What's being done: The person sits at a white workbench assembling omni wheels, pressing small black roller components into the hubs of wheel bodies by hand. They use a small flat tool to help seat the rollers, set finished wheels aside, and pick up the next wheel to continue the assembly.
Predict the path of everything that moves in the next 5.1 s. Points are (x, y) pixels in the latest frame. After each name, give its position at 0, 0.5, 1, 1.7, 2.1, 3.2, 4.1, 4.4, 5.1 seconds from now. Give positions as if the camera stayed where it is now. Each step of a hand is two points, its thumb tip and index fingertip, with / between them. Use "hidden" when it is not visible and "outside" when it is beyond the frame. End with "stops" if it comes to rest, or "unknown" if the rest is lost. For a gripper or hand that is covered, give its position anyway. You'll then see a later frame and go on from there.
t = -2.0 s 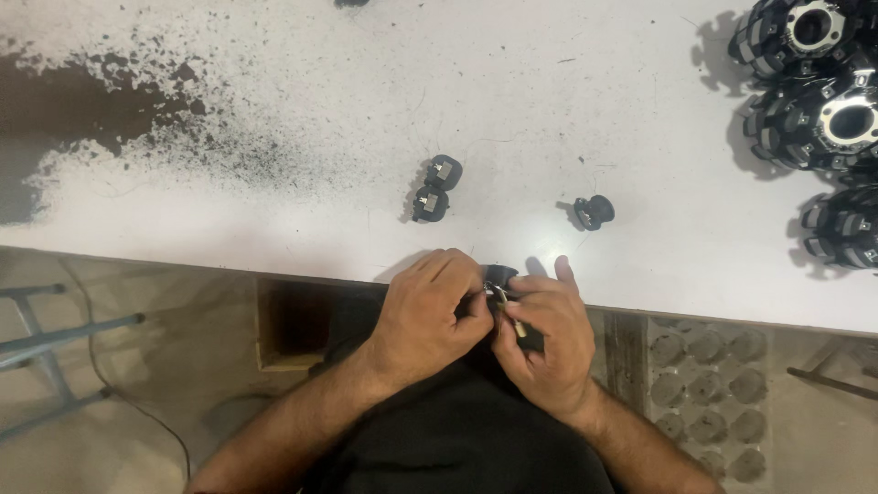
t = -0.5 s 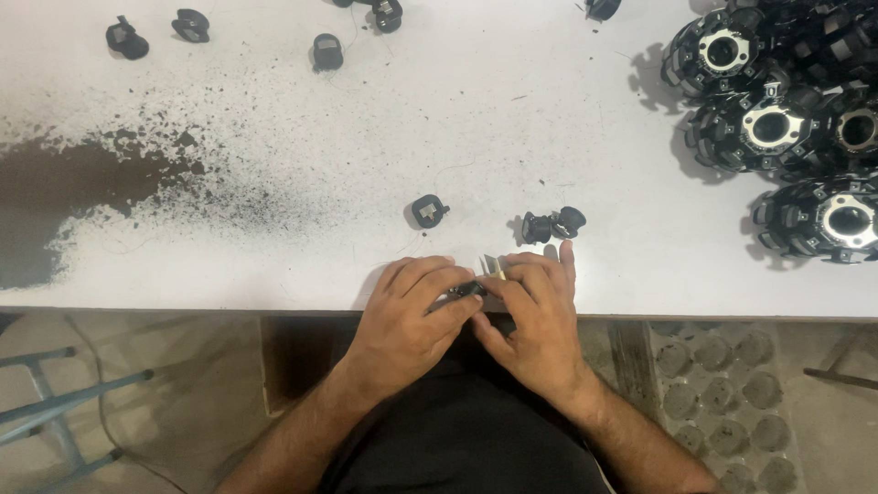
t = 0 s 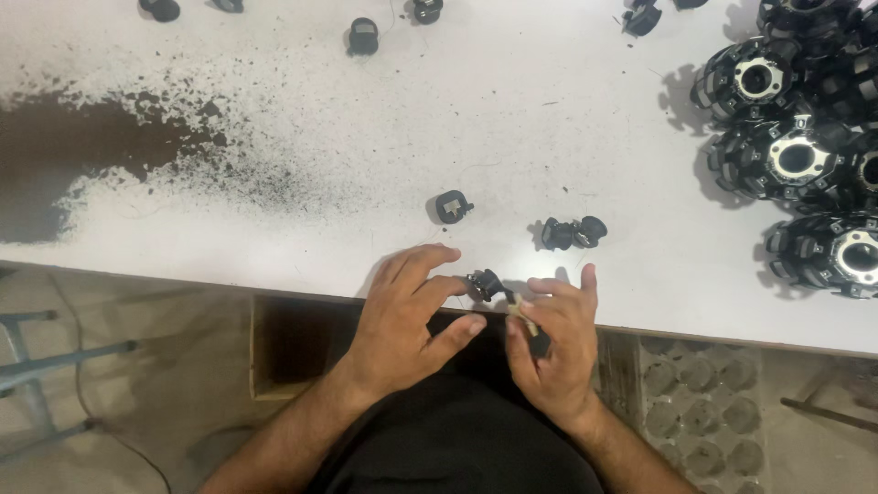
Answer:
small blade with taped handle: (521, 313) (502, 319) (498, 323) (500, 321) (511, 303) (502, 265) (502, 269) (509, 324) (516, 314)
left hand: (481, 324)/(465, 290) (469, 306)/(468, 296) (472, 305)/(466, 299) (469, 306)/(473, 296) (460, 303)/(454, 289) (472, 305)/(473, 292) (458, 304)/(448, 301) (468, 313)/(458, 305) (477, 311)/(475, 303)
right hand: (512, 316)/(519, 304) (493, 319)/(501, 310) (491, 320)/(499, 316) (496, 322)/(498, 320) (512, 313)/(505, 306) (481, 310)/(493, 282) (487, 314)/(497, 285) (502, 329)/(511, 319) (513, 308)/(516, 299)

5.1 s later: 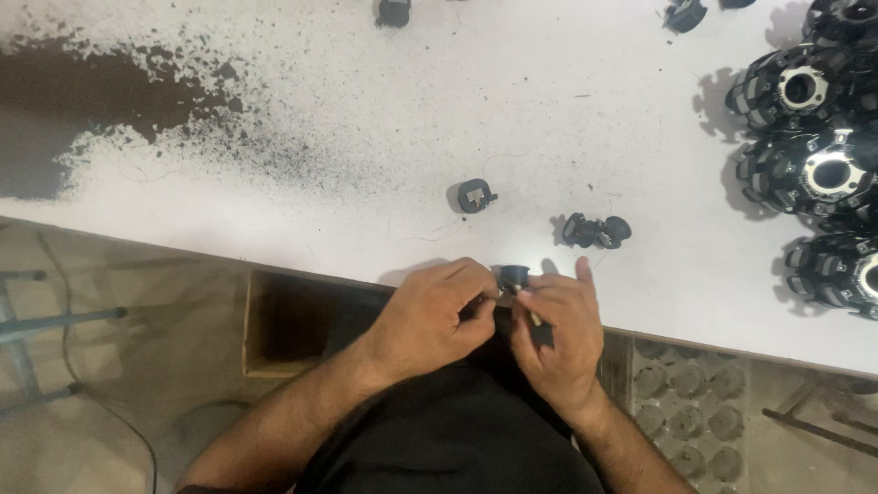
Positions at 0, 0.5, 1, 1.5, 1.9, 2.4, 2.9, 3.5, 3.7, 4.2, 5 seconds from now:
small blade with taped handle: (528, 310) (550, 273) (510, 247) (504, 250) (503, 252) (497, 311) (496, 313) (490, 318) (494, 316) (492, 295) (492, 254)
small black spool component: (512, 280) (571, 256) stops
small black spool component: (475, 196) (479, 207) (480, 242) (480, 275) (482, 278) (482, 278) (483, 276) (485, 277) (485, 277) (483, 273) (476, 282)
left hand: (489, 305)/(488, 296) (470, 221)/(490, 196) (486, 274)/(482, 260) (443, 308)/(447, 286) (465, 289)/(466, 278) (469, 296)/(467, 284) (469, 298)/(471, 292) (467, 292)/(467, 284) (464, 293)/(467, 283) (457, 298)/(454, 294) (462, 292)/(466, 284)
right hand: (524, 304)/(530, 295) (548, 295)/(536, 283) (472, 301)/(496, 260) (472, 296)/(498, 267) (474, 297)/(498, 268) (491, 315)/(506, 305) (488, 308)/(497, 302) (488, 320)/(496, 320) (489, 314)/(495, 315) (498, 308)/(495, 308) (471, 302)/(487, 272)

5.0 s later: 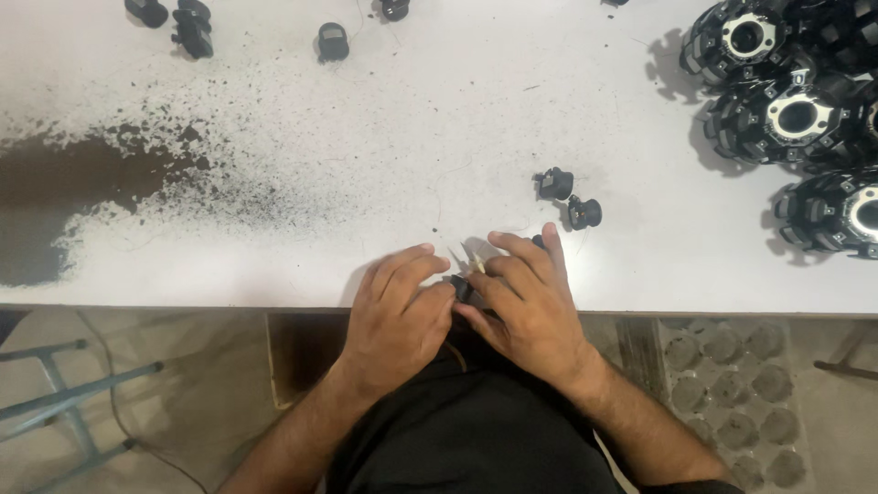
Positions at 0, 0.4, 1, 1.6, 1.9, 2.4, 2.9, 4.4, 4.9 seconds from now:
small blade with taped handle: (473, 258) (484, 252) (485, 315) (600, 289) (655, 253) (654, 243) (592, 247) (546, 246) (474, 257)
small black spool component: (460, 288) (464, 284) (473, 293) (504, 275) hidden hidden hidden hidden hidden
small black spool component: (193, 40) (193, 40) (193, 40) (193, 40) (193, 40) (193, 40) hidden (427, 257) (451, 286)
left hand: (448, 301)/(449, 292) (441, 299)/(436, 293) (455, 309)/(443, 309) (500, 325)/(492, 269) (594, 235)/(611, 183) (439, 334)/(455, 275) outside (442, 274)/(419, 241) (441, 297)/(441, 287)
right hand: (462, 308)/(471, 277) (470, 304)/(480, 272) (484, 321)/(488, 318) (589, 297)/(618, 287) (650, 272)/(686, 263) (651, 256)/(686, 244) (596, 264)/(618, 246) (558, 265)/(554, 259) (462, 307)/(470, 277)

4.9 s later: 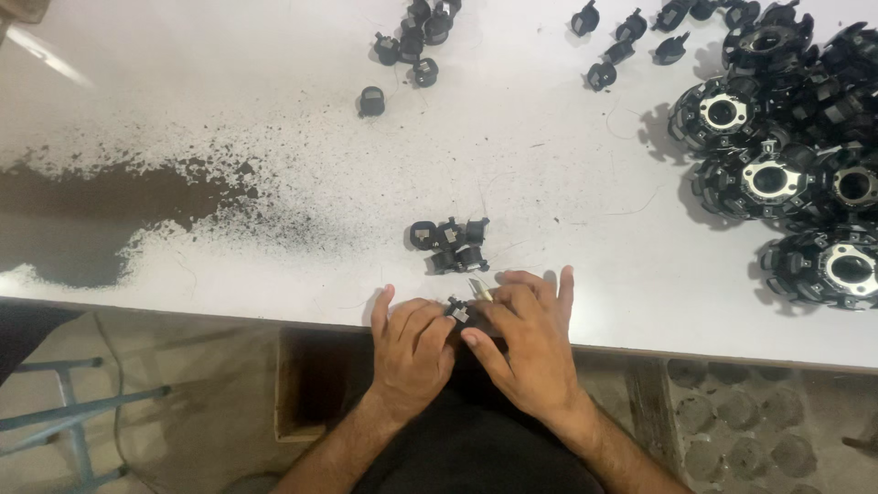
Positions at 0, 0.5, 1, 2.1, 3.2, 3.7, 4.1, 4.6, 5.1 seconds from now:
small blade with taped handle: (481, 290) (491, 294) (496, 339) (489, 355) (497, 284) (491, 296) (489, 297) (491, 298) (498, 360)
small black spool component: (458, 312) (474, 316) (470, 316) (469, 313) (467, 308) (468, 319) (467, 320) (471, 322) (482, 329)
left hand: (449, 326)/(449, 315) (460, 333)/(471, 313) (463, 337)/(460, 323) (459, 335)/(456, 327) (451, 320)/(444, 301) (444, 329)/(442, 323) (448, 331)/(446, 324) (447, 327)/(443, 319) (470, 345)/(460, 338)
right hand: (468, 335)/(477, 308) (476, 341)/(488, 308) (492, 348)/(502, 340) (481, 351)/(488, 352) (475, 338)/(485, 303) (471, 340)/(483, 312) (468, 342)/(481, 314) (474, 345)/(482, 316) (493, 359)/(499, 354)

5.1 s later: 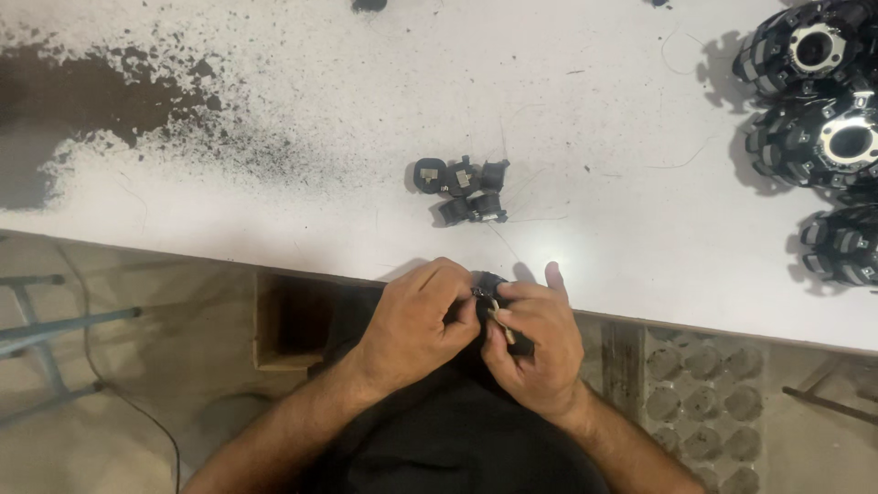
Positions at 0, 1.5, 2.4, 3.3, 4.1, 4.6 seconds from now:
small blade with taped handle: (501, 321) (494, 249) (490, 318) stops
small black spool component: (487, 288) (596, 229) stops
small black spool component: (454, 210) (471, 273) stops
left hand: (472, 304)/(462, 296) (457, 297)/(464, 276) (458, 302)/(458, 294) (460, 296)/(459, 293) (460, 294)/(459, 295) (457, 288)/(452, 288)
right hand: (494, 318)/(504, 316) (468, 298)/(481, 262) (480, 314)/(488, 312) stops

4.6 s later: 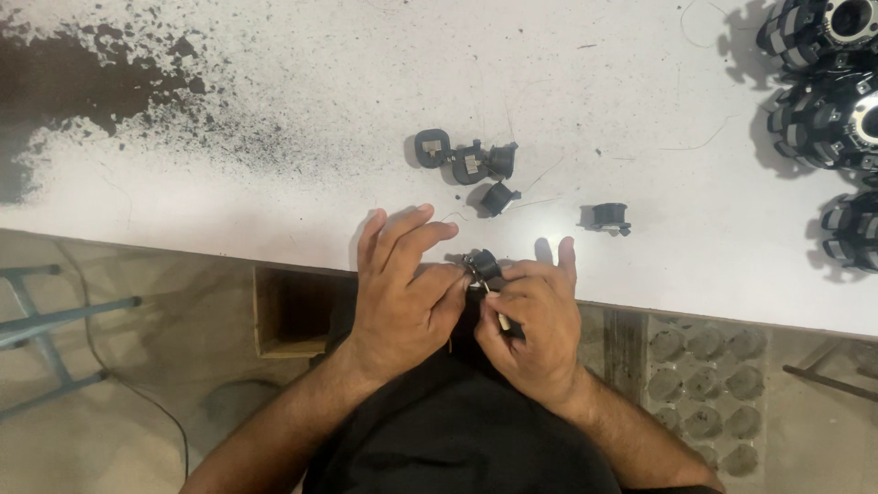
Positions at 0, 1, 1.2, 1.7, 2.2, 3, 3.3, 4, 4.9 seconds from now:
small blade with taped handle: (497, 310) (502, 303) (505, 303) (497, 297) (511, 227) (495, 250) (507, 301) (500, 310) (537, 236)
small black spool component: (481, 265) (483, 261) (486, 262) (481, 260) (478, 257) (466, 274) (478, 275) (486, 277) (583, 198)
small black spool component: (498, 198) (498, 198) (498, 198) (498, 198) (498, 198) (498, 198) (498, 198) (498, 198) (482, 254)
left hand: (461, 279)/(455, 280) (464, 283)/(469, 272) (465, 282)/(467, 275) (459, 281)/(462, 274) (451, 271)/(447, 257) (440, 287)/(435, 279) (457, 289)/(442, 286) (463, 293)/(453, 293) (463, 274)/(472, 236)
right hand: (488, 301)/(494, 301) (495, 295)/(497, 293) (499, 298)/(500, 294) (491, 293)/(491, 290) (485, 281)/(499, 247) (473, 300)/(486, 267) (492, 307)/(502, 301) (490, 312)/(495, 307) (515, 280)/(521, 251)

